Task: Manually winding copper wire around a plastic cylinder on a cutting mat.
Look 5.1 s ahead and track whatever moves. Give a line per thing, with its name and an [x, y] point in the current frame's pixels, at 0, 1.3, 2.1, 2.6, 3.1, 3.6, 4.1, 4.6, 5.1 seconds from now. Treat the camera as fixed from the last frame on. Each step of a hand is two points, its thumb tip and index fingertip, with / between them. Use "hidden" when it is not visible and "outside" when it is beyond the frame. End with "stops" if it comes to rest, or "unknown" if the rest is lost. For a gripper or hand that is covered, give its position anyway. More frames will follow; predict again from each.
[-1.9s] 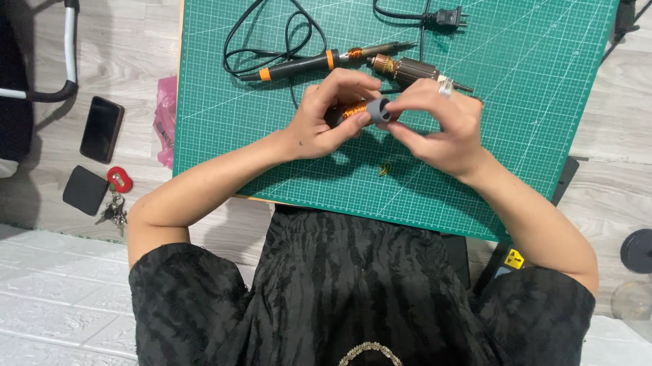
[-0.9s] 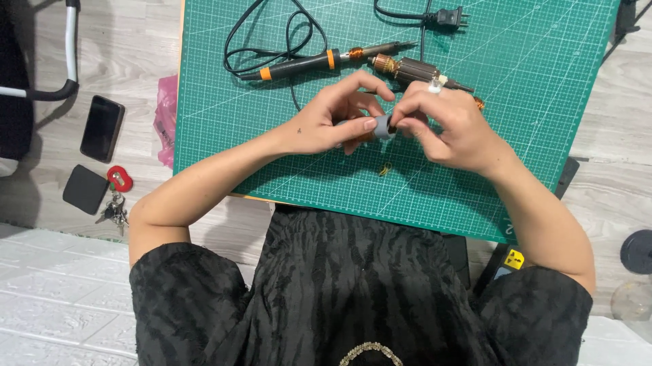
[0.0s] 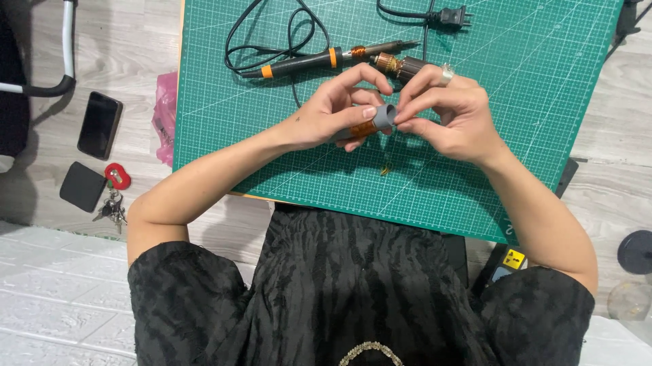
right hand: [396, 123]/[399, 121] [400, 110]/[392, 112] [396, 121]/[410, 108] [399, 113]/[393, 119] [399, 119]/[391, 121] [391, 124]/[393, 115] [401, 111]/[410, 109] [402, 109]/[403, 112] [401, 123]/[405, 81]

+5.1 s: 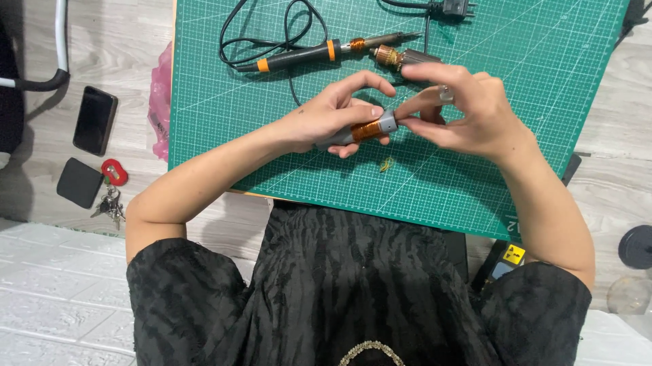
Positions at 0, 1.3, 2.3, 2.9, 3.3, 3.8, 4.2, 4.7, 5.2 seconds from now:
gray plastic tube wound with copper wire: [361, 132] [356, 133] [351, 135] [352, 127] [353, 127] [358, 124] [356, 123] [356, 120] [360, 126]
left hand: [381, 108]/[393, 98] [379, 112]/[389, 96] [367, 158]/[390, 123] [367, 151]/[391, 111] [370, 149]/[395, 107] [378, 103]/[387, 108] [377, 104]/[386, 106] [375, 99]/[384, 101] [383, 132]/[386, 125]
right hand: [402, 120]/[407, 75] [396, 120]/[402, 86] [393, 165]/[372, 185] [400, 174]/[369, 171] [396, 167]/[369, 164] [398, 114]/[398, 76] [396, 111]/[403, 75] [394, 107]/[408, 77] [397, 128]/[404, 88]

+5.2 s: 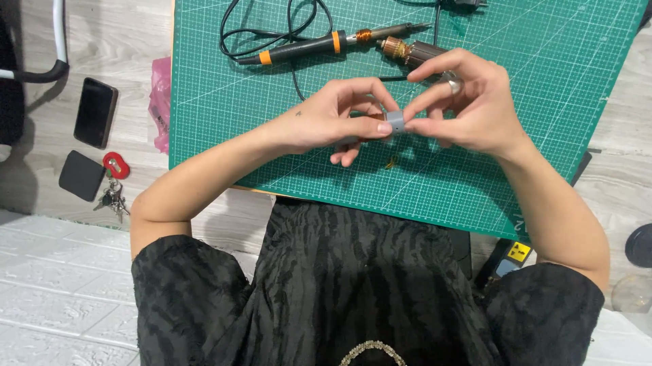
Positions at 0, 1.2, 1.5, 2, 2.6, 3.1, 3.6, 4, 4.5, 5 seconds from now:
gray plastic tube wound with copper wire: [366, 123] [363, 120] [363, 108] [361, 103] [364, 124] [362, 124] [363, 121] [361, 117] [361, 117] [367, 115]
left hand: [390, 130]/[393, 122] [387, 128]/[391, 115] [388, 114]/[387, 102] [386, 111]/[393, 83] [387, 130]/[402, 111] [387, 131]/[399, 114] [388, 130]/[396, 114] [386, 124]/[393, 111] [388, 126]/[392, 112] [390, 125]/[393, 117]
right hand: [405, 125]/[413, 82] [400, 114]/[419, 94] [400, 107]/[405, 73] [402, 111]/[411, 71] [403, 135]/[403, 99] [401, 126]/[419, 94] [399, 122]/[414, 92] [399, 120]/[419, 82] [397, 119]/[416, 91] [401, 108]/[426, 85]

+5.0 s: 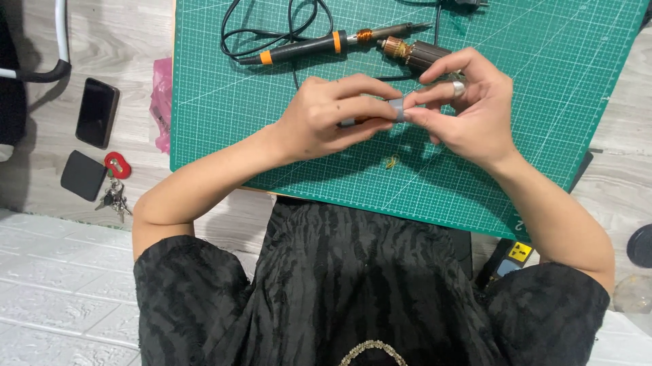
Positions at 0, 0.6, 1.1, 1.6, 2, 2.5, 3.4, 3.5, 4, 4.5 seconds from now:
gray plastic tube wound with copper wire: [368, 114] [367, 113] [367, 109] [366, 111] [366, 114] [364, 111] [362, 104] [361, 105] [358, 109] [354, 95]
left hand: [391, 124]/[394, 116] [390, 118]/[396, 111] [383, 105]/[382, 102] [381, 106]/[375, 100] [394, 122]/[382, 102] [384, 112]/[373, 107] [380, 105]/[380, 89] [381, 105]/[377, 89] [384, 109]/[383, 93] [380, 98]/[379, 74]
right hand: [402, 107]/[427, 84] [399, 106]/[418, 81] [400, 102]/[411, 78] [385, 112]/[388, 105] [383, 117]/[389, 113] [389, 100]/[380, 114] [393, 99]/[390, 104] [391, 99]/[388, 104] [404, 110]/[391, 118] [403, 109]/[414, 85]

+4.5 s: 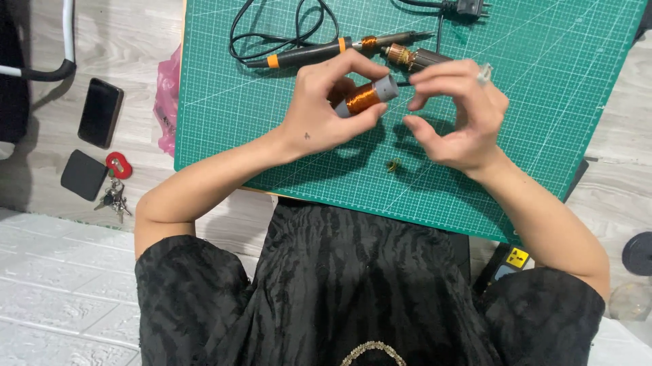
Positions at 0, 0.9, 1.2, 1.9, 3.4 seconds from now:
gray plastic tube wound with copper wire: [360, 100] [364, 57] [345, 14] [350, 9] [352, 14]
left hand: [384, 103]/[384, 79] [367, 70]/[369, 42] [333, 35]/outside [344, 20]/outside [353, 57]/[379, 65]
right hand: [407, 114]/[418, 90] [432, 71]/[441, 60] [448, 59]/[452, 56] [460, 59]/[462, 60] [385, 136]/[383, 122]

